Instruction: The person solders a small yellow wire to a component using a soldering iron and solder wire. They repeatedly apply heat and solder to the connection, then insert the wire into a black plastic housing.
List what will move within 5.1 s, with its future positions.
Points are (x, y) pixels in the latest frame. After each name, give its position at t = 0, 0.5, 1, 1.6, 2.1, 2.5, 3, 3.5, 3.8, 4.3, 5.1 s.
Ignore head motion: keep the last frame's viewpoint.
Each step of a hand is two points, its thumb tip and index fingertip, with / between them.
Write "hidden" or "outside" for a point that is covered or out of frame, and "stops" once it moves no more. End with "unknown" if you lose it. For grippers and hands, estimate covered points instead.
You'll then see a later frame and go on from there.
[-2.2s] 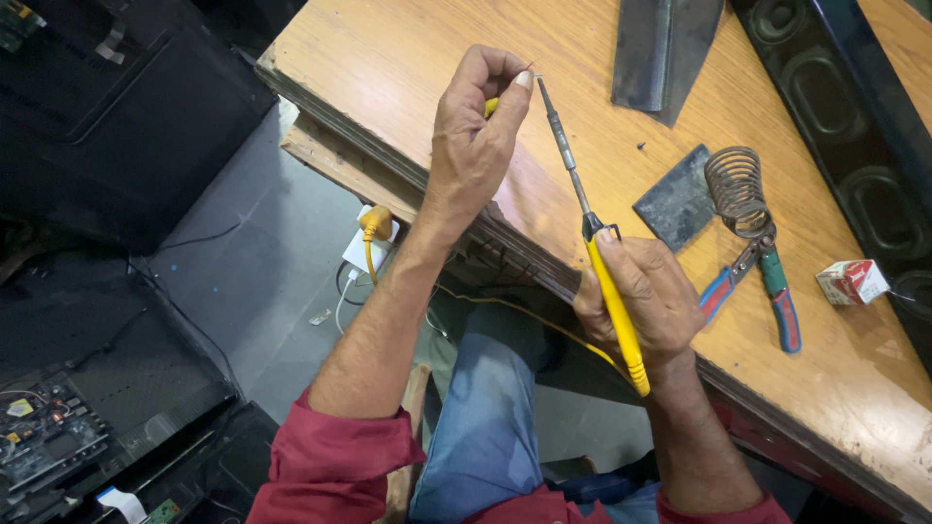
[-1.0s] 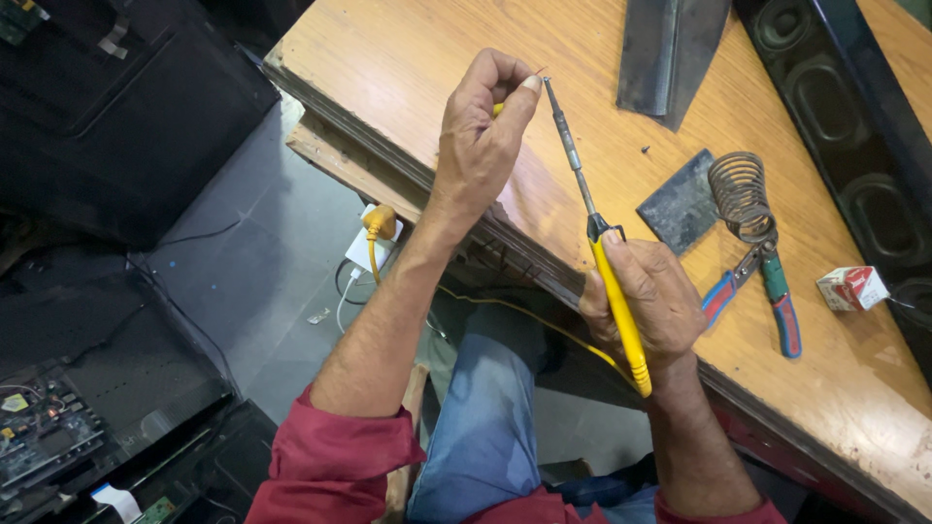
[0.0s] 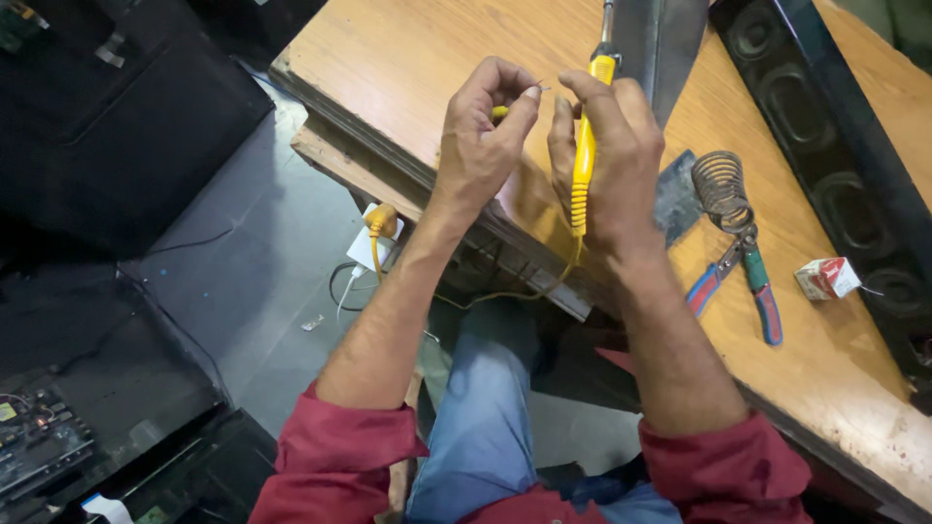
yellow soldering iron: (599, 84) (577, 90) (568, 95) (582, 107) (588, 103) (645, 178) (778, 431) (708, 313) stops
small yellow connector with wire: (501, 112) (496, 116) (492, 122) (476, 125) (481, 127) (479, 131) (479, 183) (471, 413) (479, 470) (493, 490) (550, 522)
left hand: (536, 93)/(532, 92) (531, 97)/(529, 94) (522, 102)/(519, 102) (509, 99)/(506, 101) (519, 104)/(517, 107) (517, 107)/(514, 109) (518, 167)/(516, 171) (512, 407)/(510, 403) (516, 473)/(513, 465) (531, 489)/(531, 486) (551, 519)/(552, 513)
right hand: (564, 108)/(567, 77) (541, 109)/(544, 88) (528, 125)/(537, 97) (553, 111)/(560, 115) (556, 110)/(561, 102) (638, 192)/(668, 151) (791, 447)/(791, 417) (744, 407)/(779, 392) (555, 496)/(563, 480) (552, 505)/(557, 501) outside

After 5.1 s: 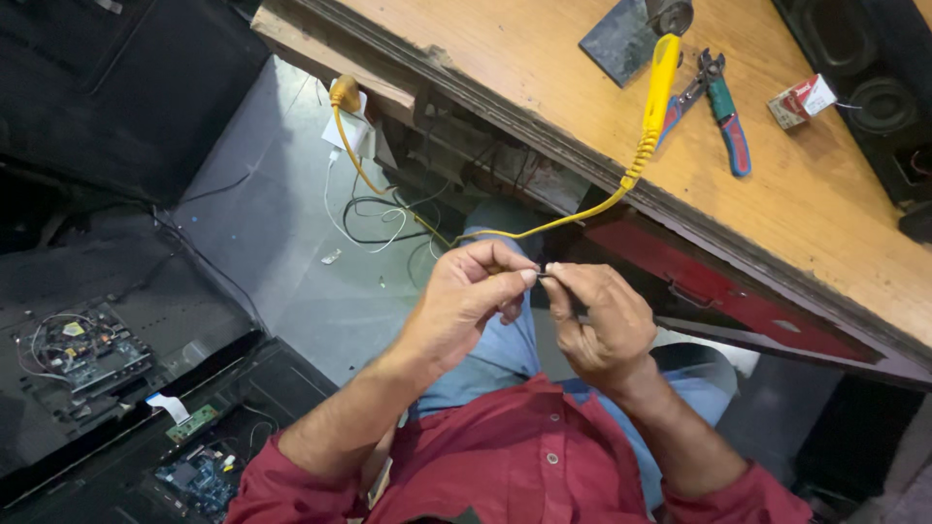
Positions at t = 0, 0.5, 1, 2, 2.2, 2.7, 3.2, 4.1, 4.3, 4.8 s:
small yellow connector with wire: (521, 275) (515, 282) (531, 289) (580, 308) (594, 313) (656, 319) (630, 322) (677, 329) (640, 325) (675, 331)
left hand: (523, 274)/(525, 273) (544, 285)/(546, 283) (550, 291)/(555, 289) (617, 314)/(617, 308) (625, 314)/(627, 309) (648, 320)/(648, 318) (663, 327)/(664, 320) (668, 329)/(671, 324) stops
right hand: (549, 280)/(560, 269) (562, 283)/(569, 280) (588, 291)/(571, 301) (634, 311)/(624, 319) (662, 314)/(642, 317) (671, 328)/(687, 323) (677, 336)/(677, 336) (698, 334)/(703, 336) (691, 332)/(687, 336) (723, 337)/(696, 344)

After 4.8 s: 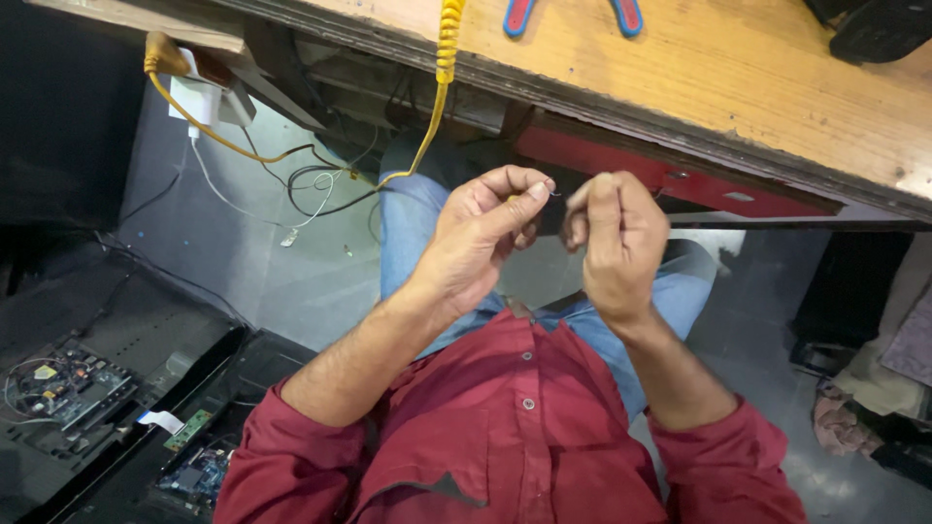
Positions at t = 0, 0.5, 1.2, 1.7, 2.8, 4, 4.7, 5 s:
small yellow connector with wire: (545, 191) (549, 186) (597, 105) outside outside outside outside outside
left hand: (539, 190)/(544, 187) (539, 191)/(545, 188) (582, 113)/(591, 106) outside outside outside outside outside
right hand: (597, 183)/(574, 200) (559, 194)/(570, 191) (627, 109)/(607, 134) outside outside outside outside outside

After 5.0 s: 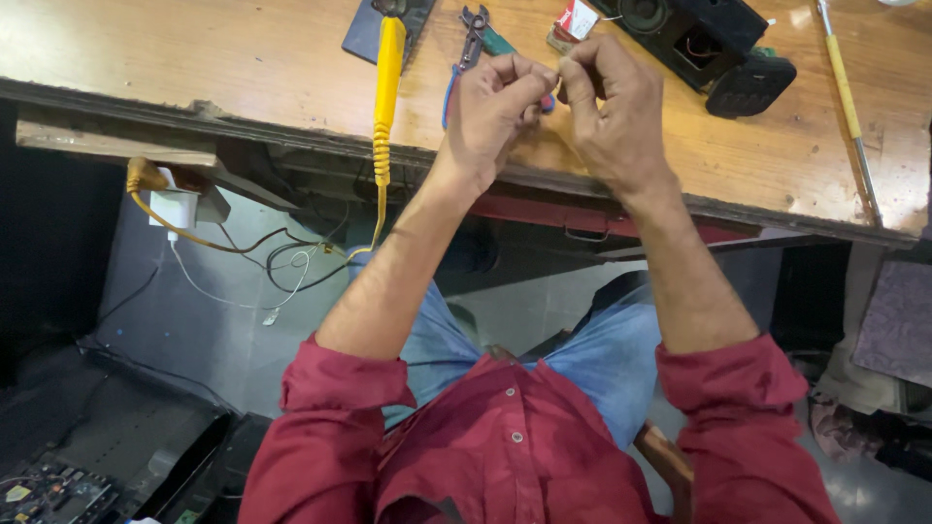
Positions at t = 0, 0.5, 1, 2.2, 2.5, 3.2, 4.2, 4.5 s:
small yellow connector with wire: (555, 79) (490, 94) (490, 94) (493, 101) (498, 103) (497, 102) (488, 78) (485, 55)
red and white solder wire box: (572, 25) (572, 25) (572, 25) (572, 25) (572, 25) (572, 25) (579, 32) (568, 59)
left hand: (546, 80)/(549, 82) (529, 84)/(524, 95) (528, 82)/(526, 97) (526, 103)/(525, 104) (535, 102)/(532, 99) (535, 99)/(531, 103) (523, 60)/(530, 59) (519, 34)/(529, 29)
right hand: (566, 63)/(570, 73) (570, 57)/(563, 95) (546, 82)/(548, 86) (578, 84)/(568, 86) (569, 94)/(555, 92) (573, 90)/(565, 85) (565, 54)/(584, 11) (555, 85)/(578, 34)

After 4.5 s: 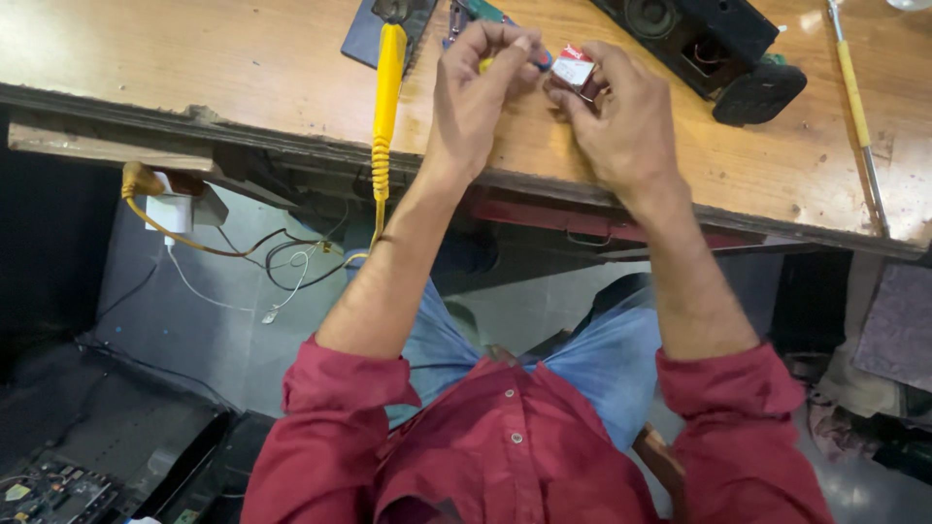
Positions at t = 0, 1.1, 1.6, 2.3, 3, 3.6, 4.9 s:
yellow soldering iron: (392, 55) (392, 55) (392, 55) (393, 60) (733, 178) (711, 186) (699, 194)
small yellow connector with wire: (488, 65) (549, 79) (502, 117) (204, 153) (519, 129) (537, 112) (534, 121)
left hand: (522, 45)/(533, 40) (545, 81)/(550, 85) (536, 99)/(542, 86) (200, 164)/(194, 161) (555, 112)/(552, 105) (558, 109)/(558, 104) (569, 113)/(571, 109)
right hand: (559, 96)/(583, 45) (571, 100)/(586, 93) (572, 104)/(601, 84) (385, 109)/(375, 52) (810, 192)/(773, 180) (769, 205)/(747, 186) (749, 211)/(746, 195)

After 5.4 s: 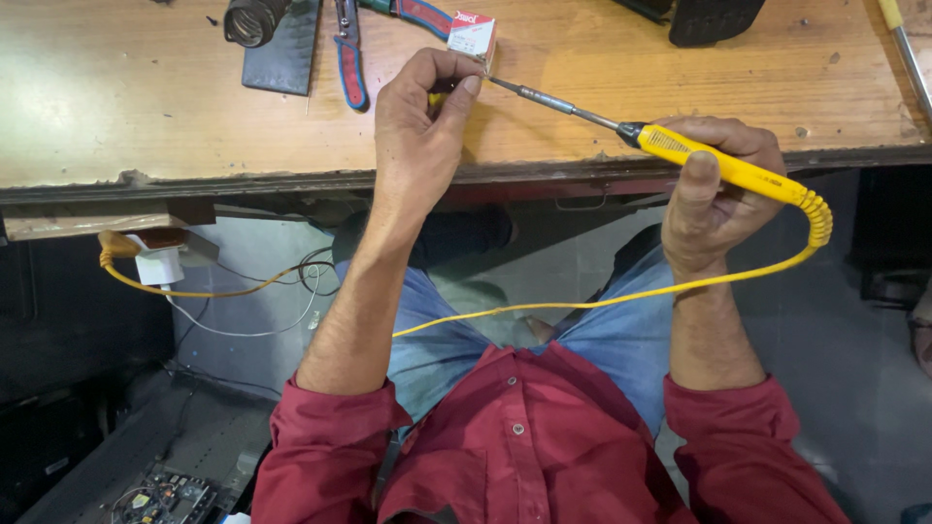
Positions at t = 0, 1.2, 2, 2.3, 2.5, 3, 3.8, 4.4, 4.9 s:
yellow soldering iron: (657, 141) (656, 142) (681, 151) (681, 148) (675, 160) (638, 202) (620, 195) stops
right hand: (698, 165)/(702, 135) (693, 167)/(696, 137) (728, 180)/(730, 149) (724, 180)/(729, 145) (706, 207)/(717, 157) (647, 242)/(674, 206) (622, 231)/(651, 199) (615, 231)/(644, 202) (615, 228)/(645, 199)

